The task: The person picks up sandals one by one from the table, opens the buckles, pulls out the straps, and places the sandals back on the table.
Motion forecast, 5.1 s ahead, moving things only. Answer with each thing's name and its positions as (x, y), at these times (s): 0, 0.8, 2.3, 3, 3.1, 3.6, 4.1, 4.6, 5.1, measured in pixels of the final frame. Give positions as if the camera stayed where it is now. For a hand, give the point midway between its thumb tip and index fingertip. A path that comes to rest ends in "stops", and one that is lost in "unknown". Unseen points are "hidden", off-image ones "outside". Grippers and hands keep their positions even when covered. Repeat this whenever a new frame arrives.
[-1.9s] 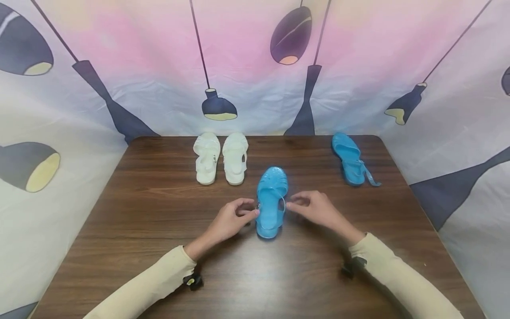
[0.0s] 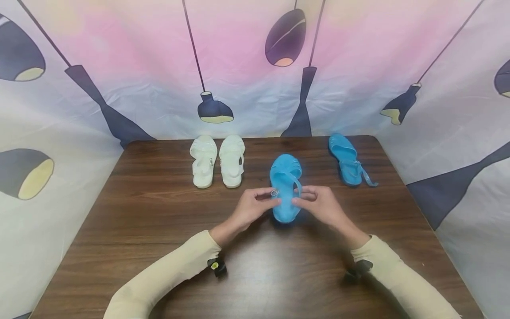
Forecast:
blue jelly sandal: (286, 188) (306, 159) (321, 158) (319, 157) (319, 157) (315, 161) stops
blue jelly sandal: (347, 160) (347, 160) (347, 160) (346, 159) (346, 159) (347, 159) (354, 154) (343, 149) (324, 151)
left hand: (273, 196) (294, 167) (311, 164) (309, 162) (309, 162) (308, 158) (326, 153) (333, 146) (320, 149)
right hand: (287, 196) (308, 165) (354, 161) (353, 161) (353, 161) (356, 159) (363, 154) (354, 149) (335, 153)

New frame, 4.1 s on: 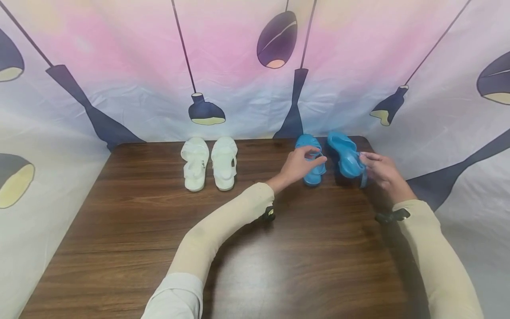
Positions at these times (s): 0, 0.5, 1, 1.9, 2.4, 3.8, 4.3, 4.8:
blue jelly sandal: (346, 155) (335, 151) (317, 153) (277, 174) (267, 194) (266, 209) stops
left hand: (318, 154) (325, 147) (313, 151) (270, 183) (259, 204) (259, 209) (272, 216) (270, 221)
right hand: (354, 154) (345, 150) (327, 153) (282, 184) (270, 204) (272, 217) (275, 223) (274, 223)

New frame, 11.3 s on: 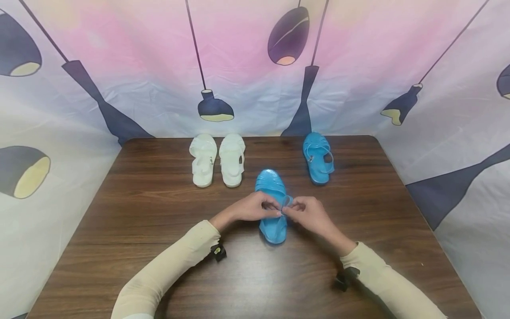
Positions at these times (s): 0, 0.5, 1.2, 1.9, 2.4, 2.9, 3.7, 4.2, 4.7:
left hand: (275, 214) (275, 217) (275, 218) (274, 216) (275, 215) (273, 214) (266, 214) (269, 215) (262, 210)
right hand: (279, 212) (279, 212) (280, 212) (288, 204) (298, 219) (296, 227) (271, 214) stops

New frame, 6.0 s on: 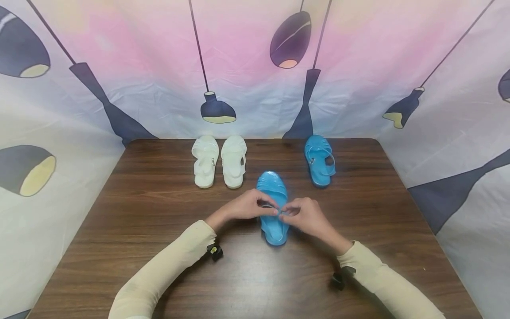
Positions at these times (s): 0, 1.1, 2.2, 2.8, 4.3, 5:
left hand: (271, 212) (273, 212) (269, 213) (262, 211) (269, 193) (255, 215)

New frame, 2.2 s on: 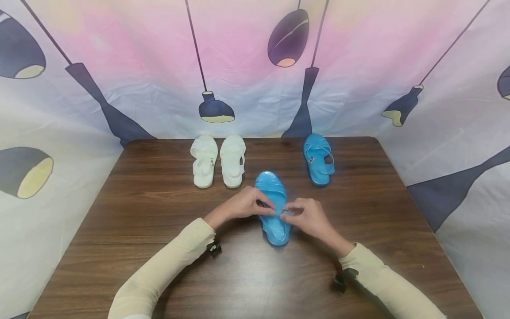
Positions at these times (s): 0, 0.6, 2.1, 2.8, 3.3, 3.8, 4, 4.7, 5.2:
blue jelly sandal: (273, 208) (273, 209) (273, 209) (273, 209) (274, 209) (275, 209) (278, 202) (285, 169) (288, 158)
left hand: (268, 213) (261, 210) (268, 192) (254, 215) (260, 222) (265, 221) (267, 213) (273, 174) (277, 160)
right hand: (276, 215) (276, 216) (279, 212) (276, 217) (274, 220) (278, 219) (281, 211) (287, 173) (289, 159)

